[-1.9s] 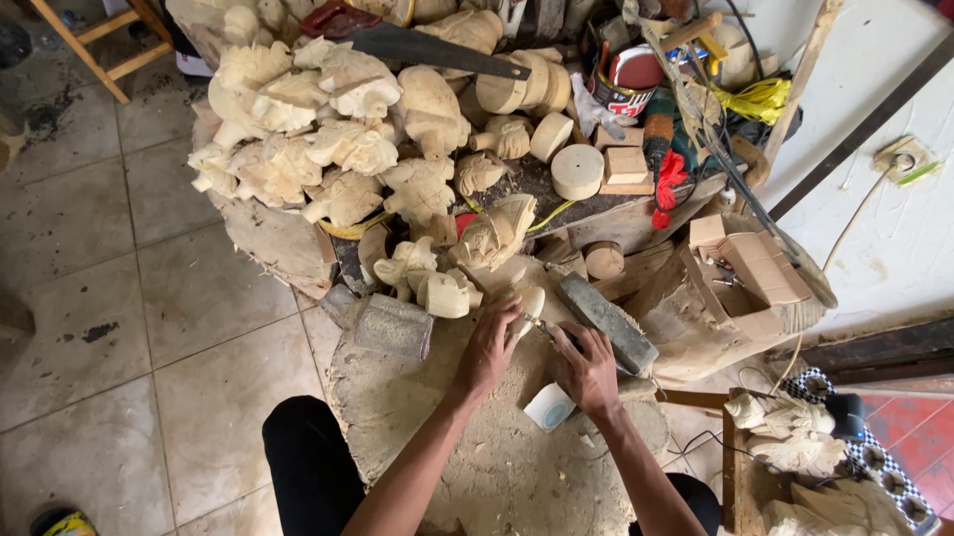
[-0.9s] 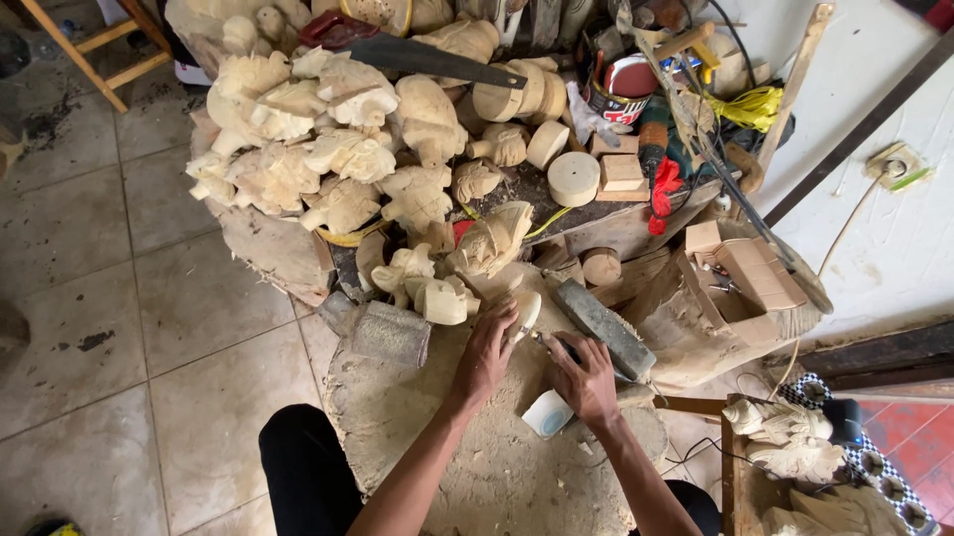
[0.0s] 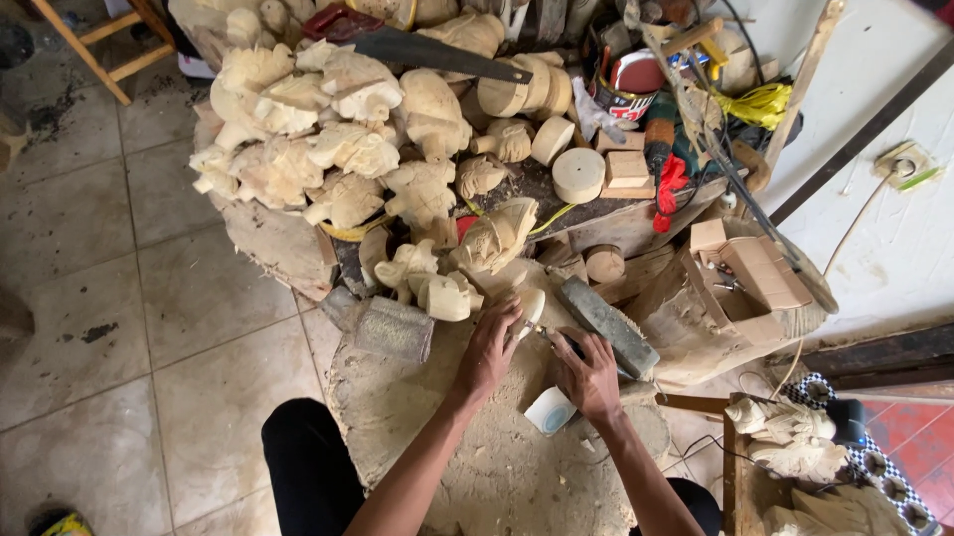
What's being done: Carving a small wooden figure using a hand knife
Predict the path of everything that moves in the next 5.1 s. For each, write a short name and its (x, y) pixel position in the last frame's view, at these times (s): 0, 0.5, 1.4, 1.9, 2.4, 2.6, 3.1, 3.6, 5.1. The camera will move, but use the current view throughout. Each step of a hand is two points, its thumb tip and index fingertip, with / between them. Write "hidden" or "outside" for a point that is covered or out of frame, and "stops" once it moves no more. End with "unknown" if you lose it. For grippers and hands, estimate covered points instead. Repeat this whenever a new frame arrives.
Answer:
small pale wooden figure: (528, 311) (529, 310) (526, 319) (523, 320) (520, 317) (519, 318) (521, 314) (521, 313) (521, 330)
left hand: (521, 336)/(523, 313) (521, 336)/(523, 314) (521, 342)/(523, 317) (529, 339)/(518, 315) (522, 336)/(513, 309) (522, 337)/(512, 309) (521, 336)/(512, 309) (523, 336)/(514, 308) (510, 371)/(508, 308)
right hand: (565, 355)/(553, 335) (562, 351)/(552, 331) (566, 341)/(559, 320) (567, 341)/(559, 318) (567, 337)/(560, 314) (566, 338)/(558, 315) (558, 350)/(548, 330) (561, 347)/(552, 327) (568, 337)/(561, 317)

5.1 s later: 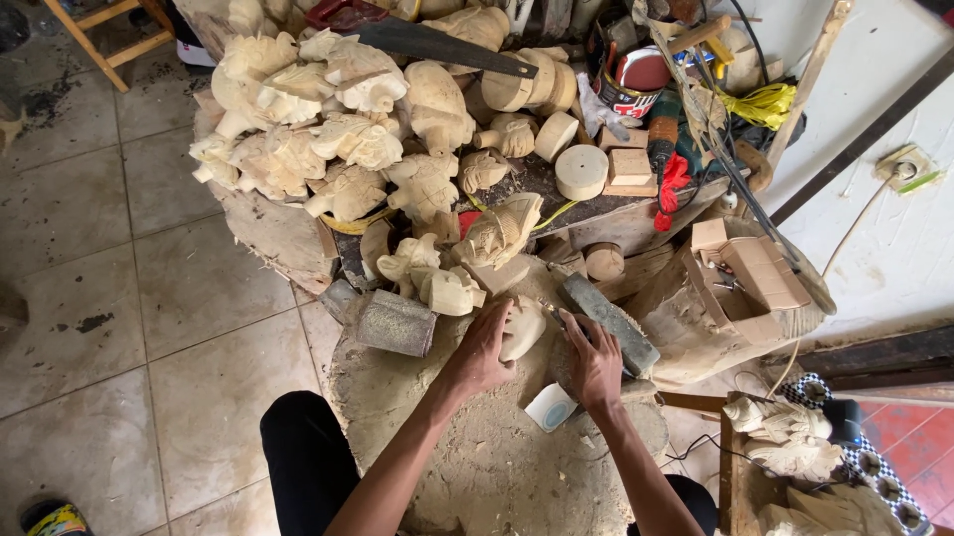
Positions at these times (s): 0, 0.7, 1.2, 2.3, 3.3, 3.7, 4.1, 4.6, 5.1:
small pale wooden figure: (522, 326) (517, 308) (518, 306) (519, 306) (520, 307) (519, 307) (519, 307) (522, 309) (525, 313)
small carving knife: (560, 316) (548, 318) (545, 318) (546, 323) (541, 332) (548, 325) (550, 322) (555, 318) (555, 314)
left hand: (511, 367)/(510, 304) (519, 336)/(505, 290) (522, 334)/(508, 289) (526, 336)/(510, 289) stops
right hand: (570, 334)/(562, 313) (562, 337)/(554, 316) (556, 341)/(549, 319) (558, 342)/(550, 322) (546, 350)/(537, 331) (558, 343)/(549, 323) (558, 341)/(550, 321) (563, 341)/(555, 318) (566, 334)/(560, 312)

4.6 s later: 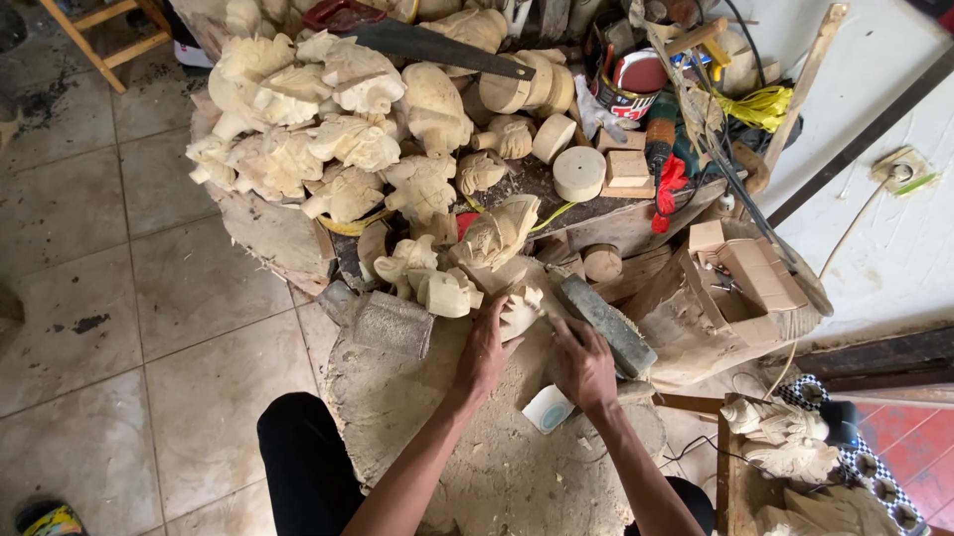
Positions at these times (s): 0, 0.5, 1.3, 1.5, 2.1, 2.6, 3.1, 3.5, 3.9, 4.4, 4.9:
right hand: (561, 343)/(554, 320) (564, 335)/(558, 314) (563, 335)/(553, 312) (561, 337)/(552, 315) (562, 339)/(553, 316) (560, 338)/(552, 315) (557, 338)/(550, 315) (559, 333)/(553, 308) stops

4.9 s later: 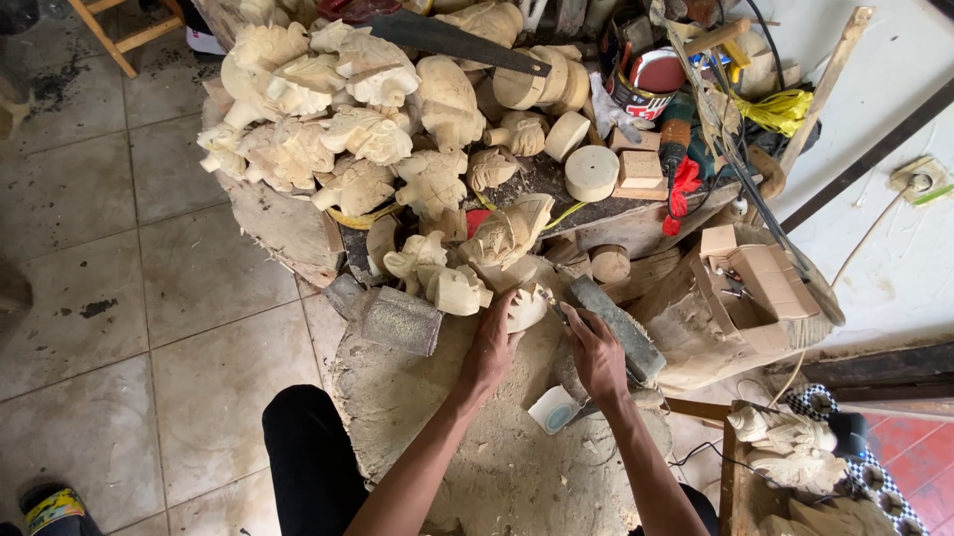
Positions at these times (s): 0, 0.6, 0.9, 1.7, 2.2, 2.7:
small carving knife: (559, 311) (552, 322) (548, 316) (547, 330) stops
right hand: (569, 328)/(560, 305) (562, 338)/(556, 318) (561, 332)/(552, 312) (559, 348)/(548, 328) (560, 345)/(544, 329) (552, 345)/(536, 323)

